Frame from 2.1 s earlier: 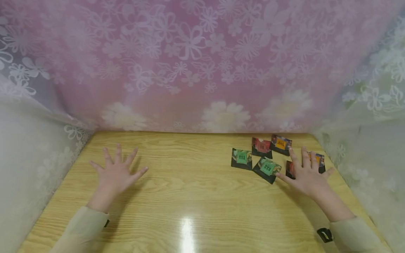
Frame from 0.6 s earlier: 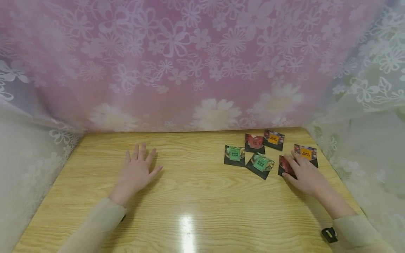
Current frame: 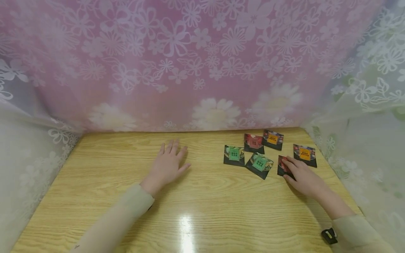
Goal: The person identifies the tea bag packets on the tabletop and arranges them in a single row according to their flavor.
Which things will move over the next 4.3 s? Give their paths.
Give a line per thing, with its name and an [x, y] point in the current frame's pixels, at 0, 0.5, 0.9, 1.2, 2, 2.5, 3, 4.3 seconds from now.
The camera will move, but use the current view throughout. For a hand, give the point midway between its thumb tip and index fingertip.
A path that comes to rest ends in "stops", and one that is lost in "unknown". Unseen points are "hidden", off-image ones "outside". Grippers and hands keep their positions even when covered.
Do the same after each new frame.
green tea bag packet: [234, 155] [234, 155] [234, 155] [235, 156] [222, 156] [213, 156] [194, 156] [146, 158]
left hand: [193, 155] [216, 153] [230, 154] [241, 156] unknown

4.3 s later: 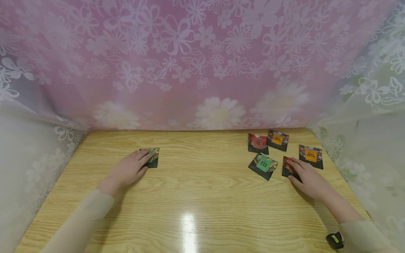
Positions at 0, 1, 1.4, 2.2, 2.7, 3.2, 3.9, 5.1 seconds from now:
green tea bag packet: [149, 157] [137, 156] stops
green tea bag packet: [263, 166] [263, 166] [263, 166] [263, 166] [263, 166] [263, 166] [264, 166] [254, 167]
left hand: [156, 159] [144, 157] [149, 155] [197, 151] [229, 155] [255, 164] [271, 168] [261, 170]

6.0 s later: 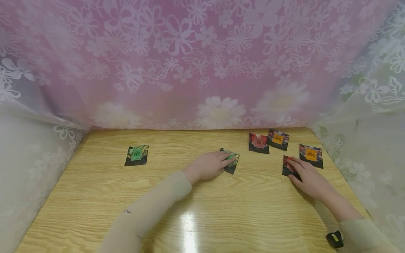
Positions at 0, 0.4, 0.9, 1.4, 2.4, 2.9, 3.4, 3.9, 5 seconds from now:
green tea bag packet: [228, 160] [213, 156] [193, 152] [179, 152] [167, 153] stops
red tea bag packet: [294, 167] [294, 167] [294, 167] [294, 167] [294, 167] [294, 167] [294, 167] [293, 165] [275, 168]
left hand: [234, 164] [220, 159] [201, 155] [187, 155] [174, 156] stops

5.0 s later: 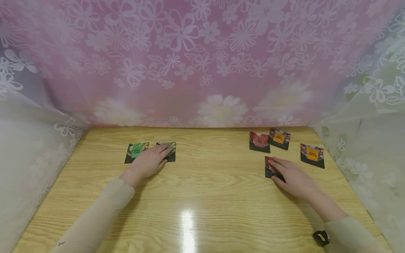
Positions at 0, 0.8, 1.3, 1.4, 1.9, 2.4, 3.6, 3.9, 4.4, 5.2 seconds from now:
red tea bag packet: [276, 167] [246, 163] [226, 158] [222, 157] [206, 156] [197, 153] stops
right hand: [272, 169] [244, 164] [224, 158] [221, 158] [205, 156] [196, 153] [194, 151] [207, 146] [243, 139] [257, 141]

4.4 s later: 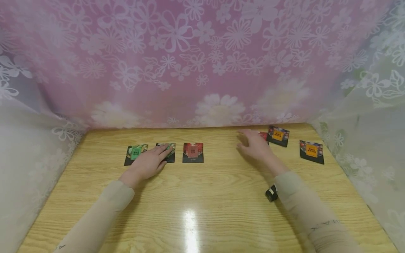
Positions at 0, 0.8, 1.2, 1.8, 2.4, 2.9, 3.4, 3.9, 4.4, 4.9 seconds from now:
red tea bag packet: [259, 141] [258, 140] [252, 142] [237, 148] [225, 152] [220, 154] stops
right hand: [241, 137] [255, 139] [249, 141] [234, 147] [222, 153] [217, 154] [217, 152] [237, 142] [266, 135] [277, 133]

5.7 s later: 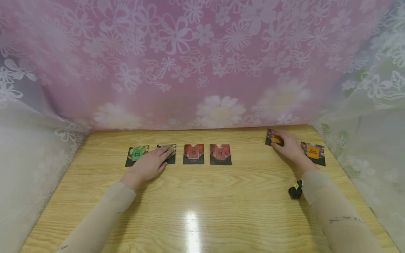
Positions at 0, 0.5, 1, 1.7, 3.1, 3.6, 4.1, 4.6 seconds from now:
orange tea bag packet: [277, 139] [268, 143] [257, 148] [248, 155] stops
right hand: [275, 138] [267, 142] [256, 149] [248, 155] [296, 147] [309, 148] stops

